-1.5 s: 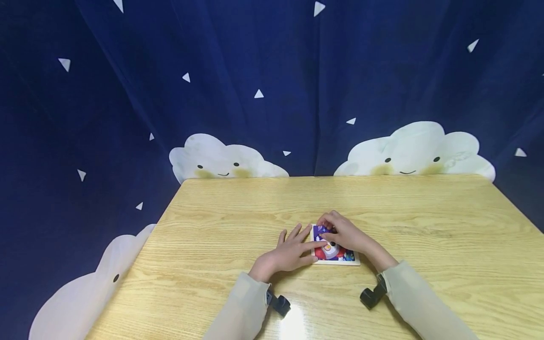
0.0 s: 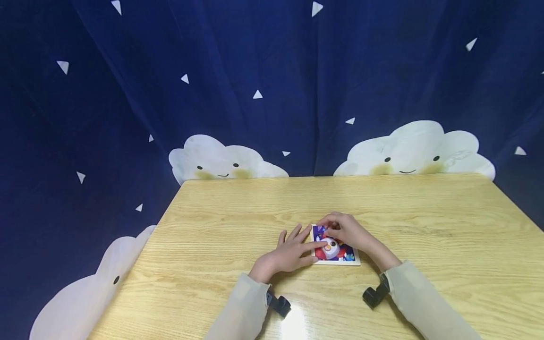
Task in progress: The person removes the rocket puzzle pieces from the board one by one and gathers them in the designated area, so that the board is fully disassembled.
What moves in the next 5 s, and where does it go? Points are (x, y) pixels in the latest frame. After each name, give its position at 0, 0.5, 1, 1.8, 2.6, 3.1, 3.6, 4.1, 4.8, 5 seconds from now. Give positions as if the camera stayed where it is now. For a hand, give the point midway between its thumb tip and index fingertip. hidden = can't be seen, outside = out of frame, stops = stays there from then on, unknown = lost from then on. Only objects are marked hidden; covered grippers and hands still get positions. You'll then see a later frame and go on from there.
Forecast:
purple corner puzzle piece: (319, 230) (319, 231) (321, 230) (327, 229) (336, 230) (342, 230) (349, 229) (355, 230) (363, 231) (365, 231)
right hand: (323, 228) (323, 227) (324, 225) (330, 226) (340, 226) (345, 226) (352, 226) (358, 227) (367, 227) (369, 227)

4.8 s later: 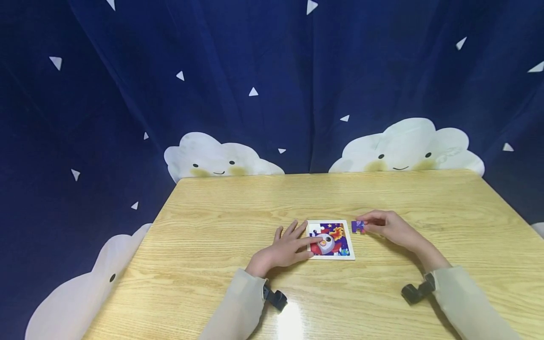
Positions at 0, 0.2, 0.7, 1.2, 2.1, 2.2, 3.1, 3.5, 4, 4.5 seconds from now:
right hand: (361, 223) (363, 222) (363, 223) (364, 223) (364, 223) (364, 223) (365, 223) (356, 222) (343, 222) (329, 227)

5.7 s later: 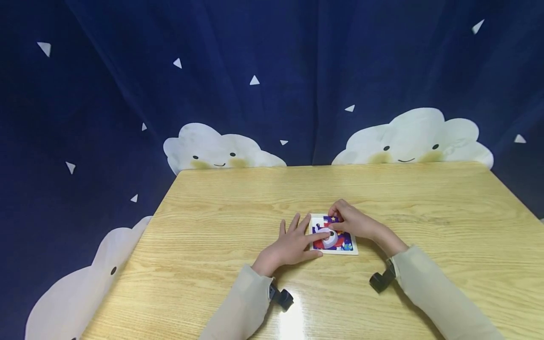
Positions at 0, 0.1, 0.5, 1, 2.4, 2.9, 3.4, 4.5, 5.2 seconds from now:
purple and red puzzle piece: (329, 221) (329, 221) (329, 221) (329, 220) (329, 220) (329, 220) (332, 220) (342, 218) (352, 218)
right hand: (332, 220) (332, 220) (330, 220) (330, 221) (331, 218) (332, 216) (334, 216) (344, 214) (354, 214)

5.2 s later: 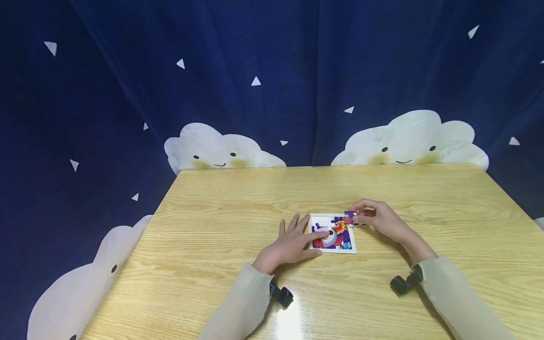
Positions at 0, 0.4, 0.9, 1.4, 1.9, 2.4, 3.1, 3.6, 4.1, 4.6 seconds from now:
purple and red puzzle piece: (351, 217) (356, 218) (364, 218) (370, 219) (377, 220) (384, 219) (383, 218) stops
right hand: (353, 214) (358, 215) (366, 214) (372, 215) (379, 215) (385, 214) (386, 216) (385, 216) (385, 217) (376, 215)

